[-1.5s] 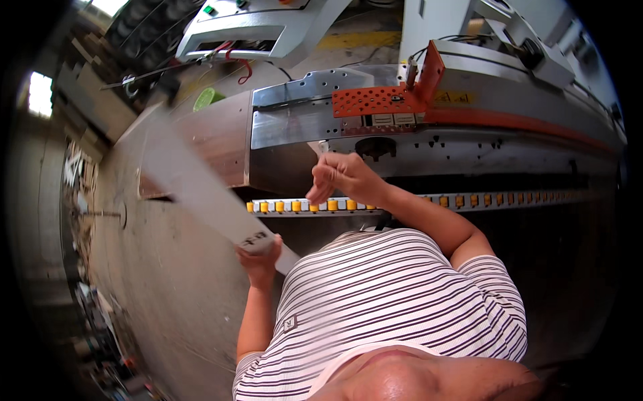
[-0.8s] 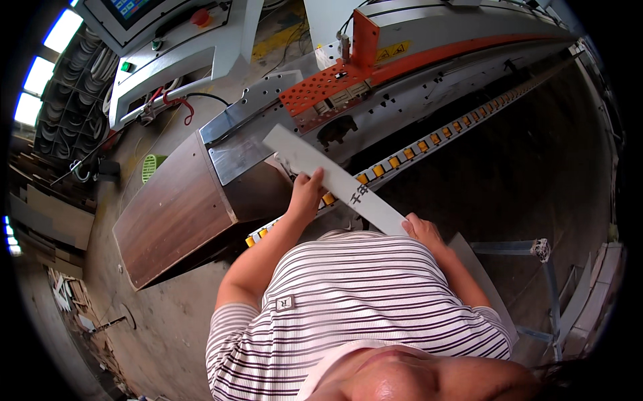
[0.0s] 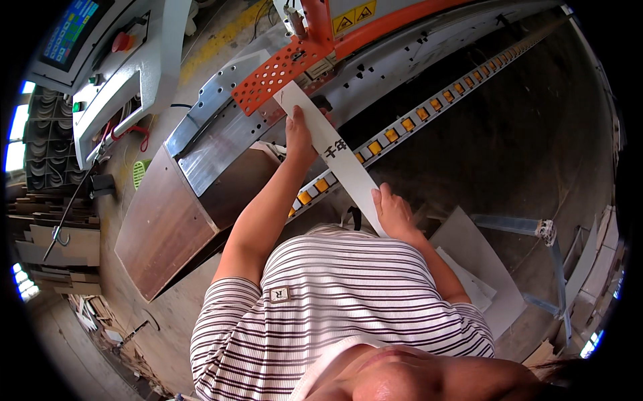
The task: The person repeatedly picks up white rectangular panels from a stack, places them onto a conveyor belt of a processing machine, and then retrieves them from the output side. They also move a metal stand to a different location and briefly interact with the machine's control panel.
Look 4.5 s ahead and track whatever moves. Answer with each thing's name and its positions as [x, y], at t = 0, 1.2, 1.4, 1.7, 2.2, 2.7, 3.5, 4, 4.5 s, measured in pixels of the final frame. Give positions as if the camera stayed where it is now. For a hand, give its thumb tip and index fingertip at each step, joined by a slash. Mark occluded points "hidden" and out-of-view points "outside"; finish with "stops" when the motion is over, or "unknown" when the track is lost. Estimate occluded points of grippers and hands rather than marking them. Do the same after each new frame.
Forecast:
narrow white panel strip: [336, 153] [492, 108] hidden hidden hidden hidden hidden hidden hidden
left hand: [297, 106]/[309, 107] [379, 60]/[379, 65] [349, 122]/[345, 101] [200, 191]/[193, 183] [155, 203]/[150, 204] stops
right hand: [374, 192]/[383, 195] [456, 123]/[462, 120] [464, 154]/[471, 150] [370, 162]/[375, 162] [321, 132]/[334, 139] [325, 138]/[335, 142] stops

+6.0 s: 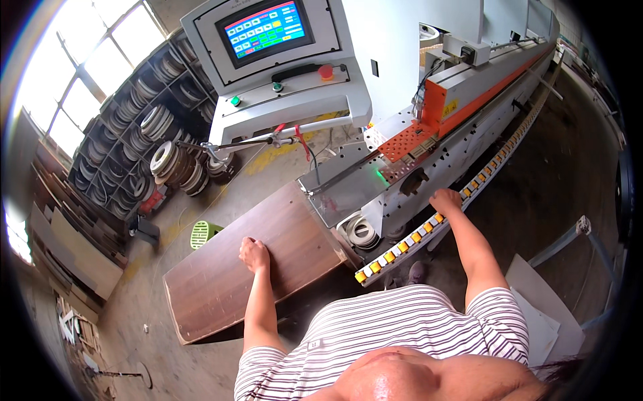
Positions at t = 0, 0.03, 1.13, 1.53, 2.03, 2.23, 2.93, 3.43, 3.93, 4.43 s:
right hand: [434, 198]/[439, 200] [434, 198]/[439, 200] [436, 197]/[440, 200] [435, 197]/[439, 200] [433, 197]/[436, 199] [431, 196]/[435, 199] [432, 196]/[435, 199] [429, 197]/[433, 199] [438, 189]/[444, 189] [440, 189]/[448, 190]

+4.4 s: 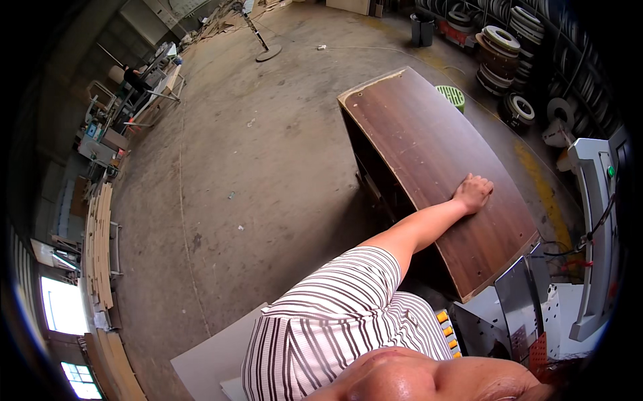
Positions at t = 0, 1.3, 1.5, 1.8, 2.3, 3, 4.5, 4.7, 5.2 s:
left hand: [486, 193]/[486, 192] [485, 194]/[486, 193] [486, 194]/[487, 193] [487, 193]/[487, 191] [484, 192]/[484, 191] [476, 182]/[477, 178] stops

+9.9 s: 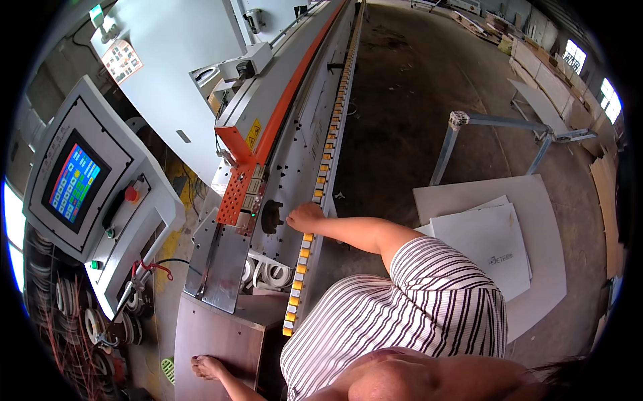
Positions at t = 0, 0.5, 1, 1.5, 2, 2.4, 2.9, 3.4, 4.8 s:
white panel with brown stain: [482, 251] [482, 251] [482, 251] [482, 251] [482, 251] [482, 251] [482, 251] [473, 273] [447, 313]
left hand: [199, 357]/[195, 358] [209, 345]/[201, 348] [216, 342]/[205, 344] [202, 337]/[188, 339] [201, 337]/[188, 338] [203, 336]/[190, 334] [252, 323]/[242, 310] [412, 308]/[410, 308] [382, 304]/[369, 314]
right hand: [290, 218]/[300, 221] [287, 220]/[297, 223] [286, 215]/[293, 218] [131, 201]/[127, 194] [86, 191]/[79, 172] [143, 230]/[138, 209] [401, 328]/[403, 330] [469, 312]/[468, 320] [482, 341]/[480, 341]

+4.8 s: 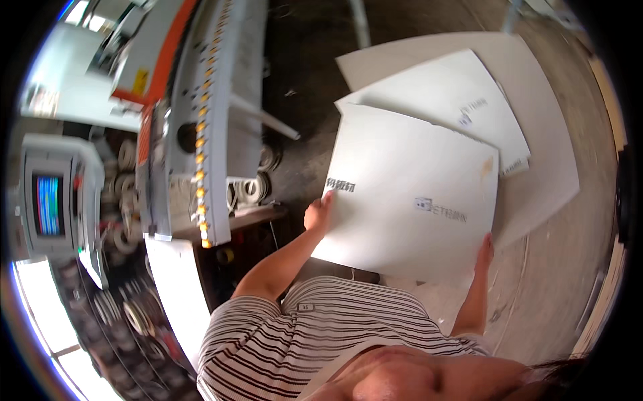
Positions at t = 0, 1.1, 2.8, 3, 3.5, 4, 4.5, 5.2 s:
white panel with brown stain: [410, 194] [218, 234] [208, 155] [199, 117] [208, 88] [220, 14] stops
white panel with black lettering: [447, 100] [447, 100] [447, 100] [447, 100] [428, 150] [424, 142] [411, 156] [282, 154]
left hand: [329, 192]/[323, 207] [237, 323]/[245, 310] [228, 225]/[243, 221] [224, 211]/[242, 208] [215, 156]/[231, 151] [342, 179]/[350, 189] [318, 178]/[329, 187] [226, 263]/[240, 258]
right hand: [485, 235]/[483, 234] [242, 122]/[257, 122] [232, 48]/[235, 43] [304, 107]/[306, 102] [441, 217]/[448, 226] [402, 223]/[393, 225] [506, 182]/[506, 189] [432, 95]/[431, 101]

